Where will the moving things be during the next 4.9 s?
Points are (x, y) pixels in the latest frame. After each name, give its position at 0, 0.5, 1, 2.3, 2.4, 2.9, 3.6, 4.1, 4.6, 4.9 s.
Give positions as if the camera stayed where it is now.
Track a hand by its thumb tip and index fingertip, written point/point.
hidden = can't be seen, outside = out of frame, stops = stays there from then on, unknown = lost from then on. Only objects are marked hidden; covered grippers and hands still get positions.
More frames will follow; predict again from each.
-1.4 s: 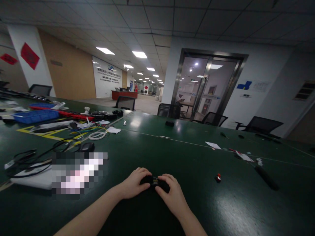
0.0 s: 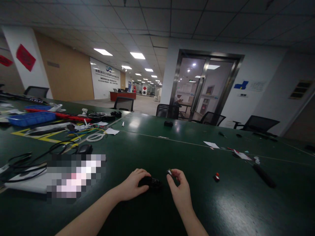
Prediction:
small dark metallic part: (169, 172) (169, 172) (169, 173) (164, 174) (162, 174) (153, 184) (154, 186) (154, 186) (154, 184) (155, 183)
right hand: (169, 175)/(169, 172) (170, 176)/(170, 169) (169, 176)/(169, 170) (165, 176)/(164, 171) (163, 177)/(163, 171) (155, 190)/(152, 183) (156, 189)/(152, 184) (155, 192)/(152, 185) (159, 190)/(158, 176) (161, 190)/(159, 176)

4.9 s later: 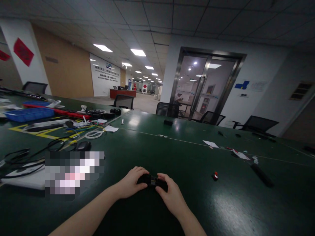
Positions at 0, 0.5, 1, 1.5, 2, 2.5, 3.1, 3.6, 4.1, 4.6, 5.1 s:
small dark metallic part: (153, 182) (153, 181) (153, 180) (153, 180) (153, 180) (153, 180) (153, 179) (153, 180) (153, 180) (154, 183) (160, 174)
right hand: (159, 188)/(158, 175) (159, 187)/(158, 176) (159, 187)/(159, 175) (159, 187)/(158, 174) (159, 187)/(158, 175) (160, 187)/(158, 176) (159, 187)/(158, 176) (159, 187)/(158, 176) (159, 187)/(158, 176) (156, 188)/(153, 181) (163, 177)/(162, 172)

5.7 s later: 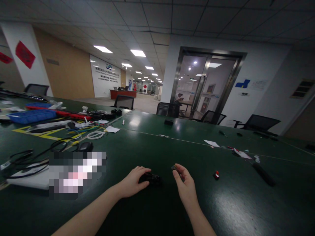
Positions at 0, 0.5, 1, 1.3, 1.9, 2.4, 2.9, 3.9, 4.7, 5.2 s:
small dark metallic part: (174, 168) (174, 167) (173, 167) (173, 168) (162, 174) (155, 180) (154, 181) (155, 181) (158, 174) (155, 182)
right hand: (175, 171)/(175, 165) (175, 170)/(175, 165) (175, 171)/(175, 165) (174, 171)/(174, 166) (164, 178)/(164, 171) (157, 184)/(155, 177) (157, 185)/(154, 179) (158, 185)/(154, 179) (161, 178)/(159, 172) (157, 185)/(153, 180)

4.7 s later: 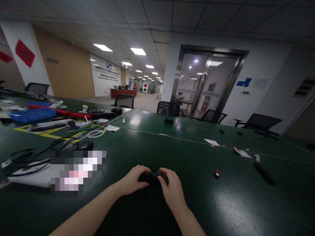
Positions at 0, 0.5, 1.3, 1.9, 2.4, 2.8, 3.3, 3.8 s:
small dark metallic part: (158, 173) (155, 181) (155, 179) (154, 176) stops
left hand: (146, 186)/(152, 174) (147, 185)/(152, 174) (147, 184)/(153, 172) (147, 179)/(152, 171) stops
right hand: (161, 177)/(159, 171) (157, 184)/(153, 179) (157, 187)/(154, 174) (165, 182)/(160, 173) (165, 182)/(156, 178) (164, 180)/(158, 173) stops

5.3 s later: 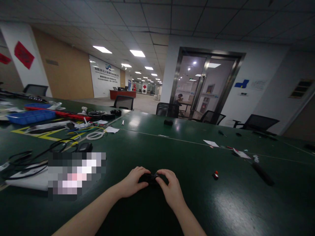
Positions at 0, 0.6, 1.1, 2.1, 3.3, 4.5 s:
small dark metallic part: (156, 175) (170, 166) (177, 164) (171, 166) (153, 179) (153, 180)
right hand: (159, 178)/(157, 173) (171, 170)/(171, 164) (177, 168)/(178, 163) (172, 171)/(172, 165) (157, 188)/(156, 173) (161, 186)/(158, 177)

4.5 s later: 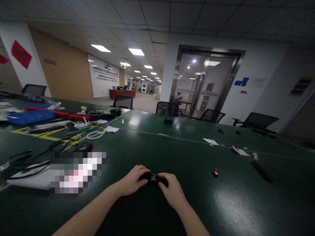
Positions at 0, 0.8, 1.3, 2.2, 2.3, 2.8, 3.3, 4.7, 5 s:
small dark metallic part: (153, 178) (153, 178) (153, 178) (154, 180) (154, 180) (156, 176) (168, 167) (172, 165) (157, 172)
right hand: (161, 184)/(158, 176) (161, 184)/(158, 177) (163, 184)/(158, 176) (156, 185)/(153, 178) (156, 186)/(153, 179) (159, 180)/(156, 174) (170, 171)/(169, 166) (173, 170)/(174, 164) (160, 176)/(158, 169)

